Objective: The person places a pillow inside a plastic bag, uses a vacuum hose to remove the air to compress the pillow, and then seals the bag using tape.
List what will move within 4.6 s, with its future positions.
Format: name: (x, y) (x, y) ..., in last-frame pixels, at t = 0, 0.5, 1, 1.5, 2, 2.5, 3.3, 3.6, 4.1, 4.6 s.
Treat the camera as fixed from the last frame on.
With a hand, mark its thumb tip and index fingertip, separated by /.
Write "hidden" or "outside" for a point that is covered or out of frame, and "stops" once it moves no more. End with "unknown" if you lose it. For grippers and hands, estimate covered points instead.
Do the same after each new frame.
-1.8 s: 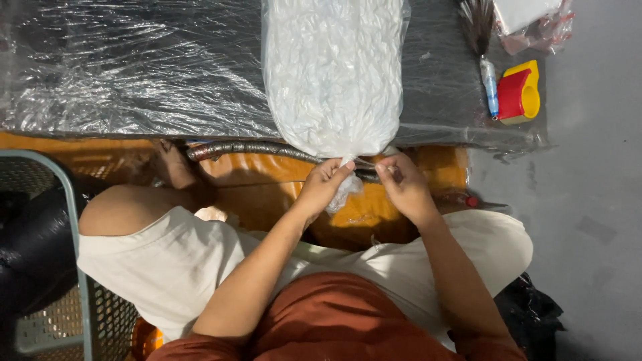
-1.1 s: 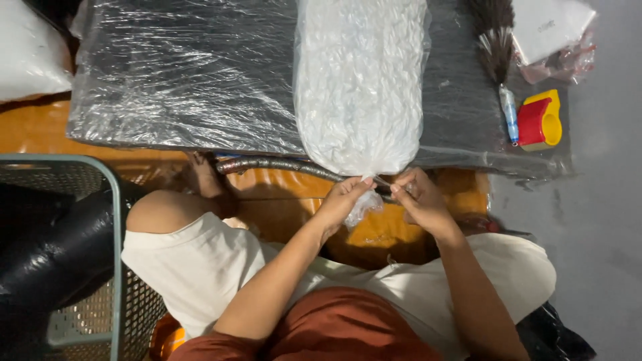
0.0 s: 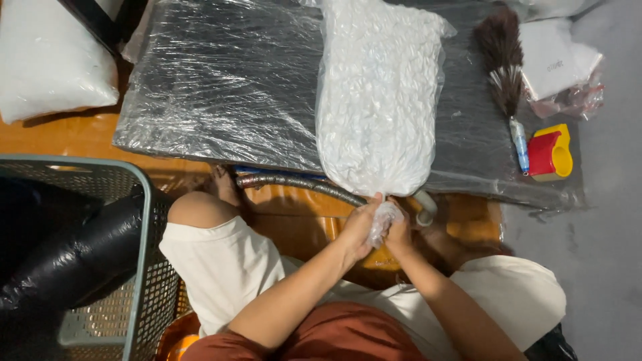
white pillow in clear plastic bag: (379, 98) (383, 98) (377, 100) (384, 105) (387, 101) (400, 108) (398, 107) (395, 105) (395, 118) (387, 113)
left hand: (380, 194)/(387, 210) (386, 198)/(397, 204) (388, 209)/(380, 209) (377, 206)/(370, 209) (370, 194)/(361, 183) (395, 184)/(397, 142) (381, 164)/(400, 148) (383, 169)/(390, 144) (396, 194)/(395, 154) (403, 192)/(378, 160)
right hand: (380, 219)/(378, 206) (373, 211)/(372, 206) (406, 222)/(403, 229) (394, 205)/(394, 184) (397, 195)/(400, 189) (414, 188)/(423, 185) (417, 184)/(428, 186) (383, 204)/(397, 179) (389, 197)/(422, 147) (387, 197)/(399, 158)

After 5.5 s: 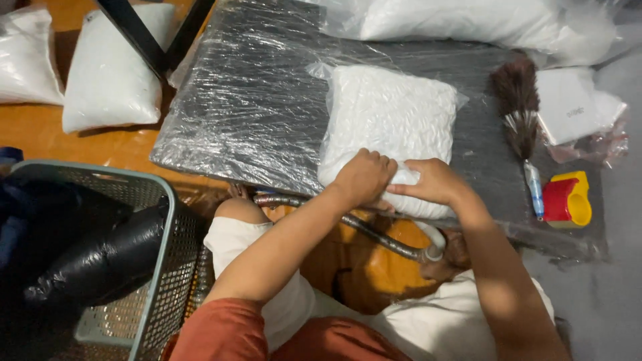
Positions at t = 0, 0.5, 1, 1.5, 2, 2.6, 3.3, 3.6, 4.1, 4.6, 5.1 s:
white pillow in clear plastic bag: (389, 138) (394, 137) (394, 126) (398, 133) (399, 139) (389, 171) (393, 161) (392, 152) (392, 144) (408, 133) (410, 132)
left hand: (388, 207)/(387, 166) (391, 204)/(392, 167) (407, 173)/(388, 154) (416, 144)/(392, 145) (390, 187)/(386, 134) (385, 219)/(374, 167) (399, 185)/(376, 147) (416, 177)/(406, 128) (422, 152)/(399, 128) (430, 98)/(401, 92) (433, 91)/(396, 102)
right hand: (392, 193)/(403, 174) (385, 217)/(403, 160) (398, 185)/(406, 140) (405, 176)/(405, 144) (404, 176)/(410, 143) (395, 205)/(411, 168) (401, 184)/(405, 155) (413, 162)/(410, 142) (415, 119)/(415, 112) (422, 93)/(418, 98) (418, 98)/(415, 112)

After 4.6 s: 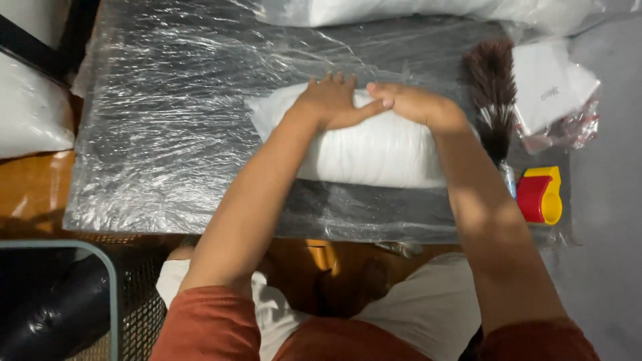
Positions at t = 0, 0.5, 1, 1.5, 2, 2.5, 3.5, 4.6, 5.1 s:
white pillow in clear plastic bag: (366, 140) (369, 137) (361, 158) (358, 185) (355, 193) (354, 199) (357, 202) (351, 200) (372, 174)
left hand: (388, 104)/(354, 86) (390, 92)/(350, 97) (377, 153)/(345, 128) (369, 245)/(380, 145) (351, 251)/(366, 179) (348, 253)/(367, 180) (348, 244)/(350, 188) (366, 255)/(359, 163) (360, 216)/(369, 161)
right hand: (378, 93)/(375, 91) (374, 94)/(373, 105) (369, 125)/(380, 124) (369, 196)/(384, 166) (376, 205)/(387, 164) (371, 195)/(387, 142) (373, 195)/(385, 156) (372, 235)/(380, 169) (376, 216)/(391, 164)

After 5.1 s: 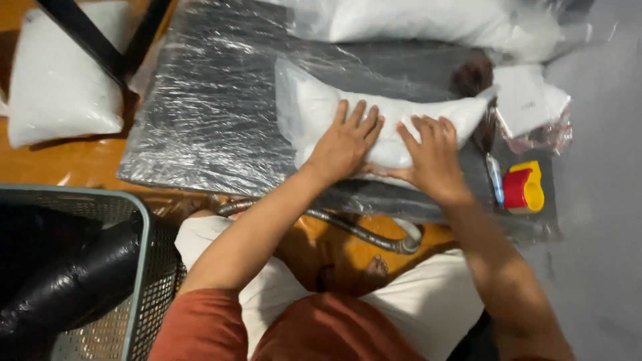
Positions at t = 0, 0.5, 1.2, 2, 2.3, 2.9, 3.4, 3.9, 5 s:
white pillow in clear plastic bag: (381, 135) (373, 140) (375, 142) (375, 143) (379, 140) (378, 140) (380, 141) (372, 146) (369, 146)
red and yellow tape dispenser: (523, 188) (523, 188) (523, 188) (523, 188) (523, 188) (531, 180) (561, 171) (446, 123) (399, 126)
left hand: (370, 173)/(379, 122) (370, 181)/(380, 137) (383, 187)/(395, 145) (371, 183)/(396, 148) (367, 184)/(393, 150) (369, 185)/(395, 152) (370, 174)/(395, 148) (370, 185)/(394, 153) (373, 188)/(377, 135)
right hand: (383, 176)/(397, 126) (381, 179)/(394, 141) (388, 184)/(401, 138) (386, 183)/(402, 141) (421, 180)/(446, 144) (509, 187)/(529, 190) (559, 182)/(564, 186) (466, 124)/(466, 107) (398, 101)/(400, 115)

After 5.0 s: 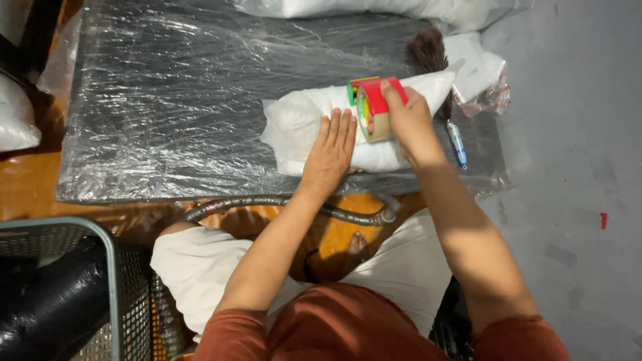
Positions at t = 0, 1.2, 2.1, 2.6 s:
white pillow in clear plastic bag: (346, 128) (355, 125) (362, 122) (370, 135)
red and yellow tape dispenser: (378, 106) (393, 213) (369, 213) (367, 220)
left hand: (354, 170)/(354, 117) (359, 163)/(356, 113) (370, 168)/(360, 111) (375, 179)/(368, 143)
right hand: (376, 81)/(376, 95) (399, 225)/(395, 224) (374, 229)/(372, 221) (365, 228)/(364, 234)

